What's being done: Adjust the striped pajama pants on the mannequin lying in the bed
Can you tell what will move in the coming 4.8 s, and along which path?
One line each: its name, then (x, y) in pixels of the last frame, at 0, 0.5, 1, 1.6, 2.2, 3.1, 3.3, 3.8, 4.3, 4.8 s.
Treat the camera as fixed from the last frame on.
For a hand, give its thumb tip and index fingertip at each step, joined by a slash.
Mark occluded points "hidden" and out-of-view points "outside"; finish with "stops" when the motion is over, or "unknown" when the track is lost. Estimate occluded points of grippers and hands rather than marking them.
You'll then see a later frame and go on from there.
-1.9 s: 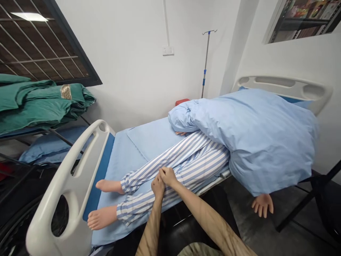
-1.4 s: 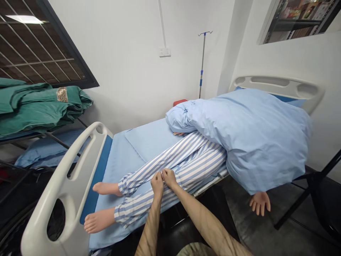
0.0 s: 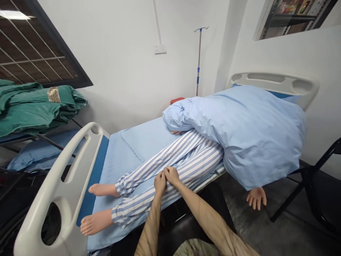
left hand: (164, 172)/(165, 178) (164, 168)/(167, 173) (167, 169)/(168, 176) (169, 166)/(171, 173) (176, 164)/(178, 168) (177, 162)/(179, 168) (177, 157)/(180, 162) (181, 160)/(184, 164) (182, 160)/(185, 165) (183, 155)/(185, 161)
right hand: (166, 168)/(167, 175) (166, 167)/(167, 174) (172, 163)/(175, 170) (175, 163)/(178, 170) (176, 162)/(178, 168) (181, 159)/(182, 164) (182, 157)/(184, 163) (182, 156)/(185, 162) (184, 156)/(186, 162) (186, 154)/(187, 161)

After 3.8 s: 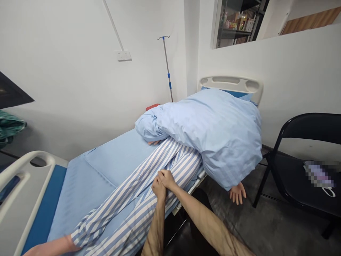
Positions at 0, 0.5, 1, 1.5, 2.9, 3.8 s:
right hand: (160, 172)/(163, 178) (162, 172)/(164, 179) (163, 170)/(165, 177) (164, 168)/(168, 175) (170, 162)/(173, 169) (172, 160)/(173, 168)

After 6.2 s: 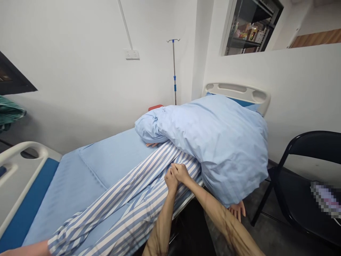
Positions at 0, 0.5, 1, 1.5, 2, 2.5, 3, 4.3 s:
striped pajama pants: (143, 196) (147, 193) (147, 192) (145, 196) (145, 197) (146, 196) (142, 198) (151, 192)
left hand: (173, 168)/(176, 173) (173, 168)/(176, 174) (175, 161)/(177, 167) unknown
right hand: (172, 164)/(174, 172) (176, 162)/(177, 170) (179, 160)/(179, 168) (176, 158)/(180, 165) (179, 159)/(181, 166) (182, 156)/(183, 164) (179, 155)/(182, 162) (177, 164)/(178, 169)

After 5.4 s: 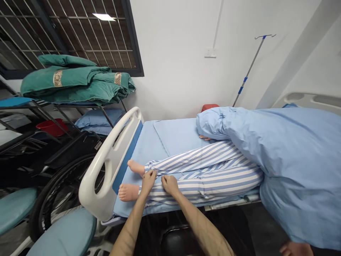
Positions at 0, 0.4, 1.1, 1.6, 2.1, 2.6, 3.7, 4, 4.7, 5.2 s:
left hand: (155, 172)/(155, 179) (161, 180)/(163, 181) (158, 175)/(160, 181) (161, 176)/(163, 181) (161, 178)/(164, 181) (164, 176)/(165, 182) (167, 175)/(168, 181) (168, 175)/(168, 182) (173, 175)/(175, 180) (174, 175)/(175, 181)
right hand: (162, 177)/(163, 184) (162, 177)/(162, 184) (160, 175)/(159, 184) (162, 174)/(160, 183) (162, 172)/(162, 180) (167, 175)/(165, 182) (171, 170)/(171, 179) (172, 175)/(171, 181) (176, 171)/(176, 179) (177, 168)/(178, 177)

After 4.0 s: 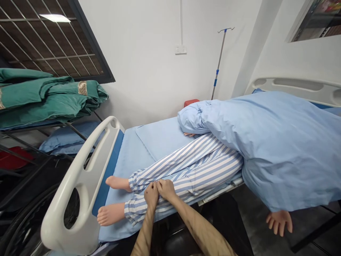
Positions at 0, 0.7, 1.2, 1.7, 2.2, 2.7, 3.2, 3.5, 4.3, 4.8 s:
left hand: (155, 183)/(156, 190) (161, 181)/(163, 186) (161, 181)/(163, 187) (159, 176)/(161, 184) (166, 178)/(168, 183) (168, 178)/(168, 185) (169, 172)/(171, 180) (173, 171)/(175, 178) (175, 172)/(176, 180) (177, 163)/(179, 171)
right hand: (158, 182)/(159, 189) (162, 177)/(163, 186) (161, 174)/(164, 183) (166, 175)/(167, 184) (167, 174)/(169, 182) (169, 171)/(174, 177) (174, 173)/(177, 179) (176, 170)/(178, 178) (179, 170)/(181, 177) (180, 169)/(181, 177)

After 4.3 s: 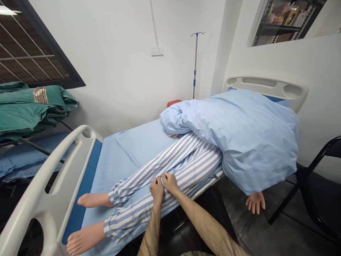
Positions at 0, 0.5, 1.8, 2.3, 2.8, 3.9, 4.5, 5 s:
left hand: (158, 176)/(159, 184) (159, 166)/(161, 174) (165, 174)/(167, 181) (170, 168)/(174, 174) unknown
right hand: (162, 173)/(165, 180) (164, 172)/(165, 180) (170, 167)/(174, 174) (172, 165)/(174, 172) (173, 160)/(178, 167) (179, 161)/(181, 168) (179, 162)/(181, 168) (183, 158)/(184, 166)

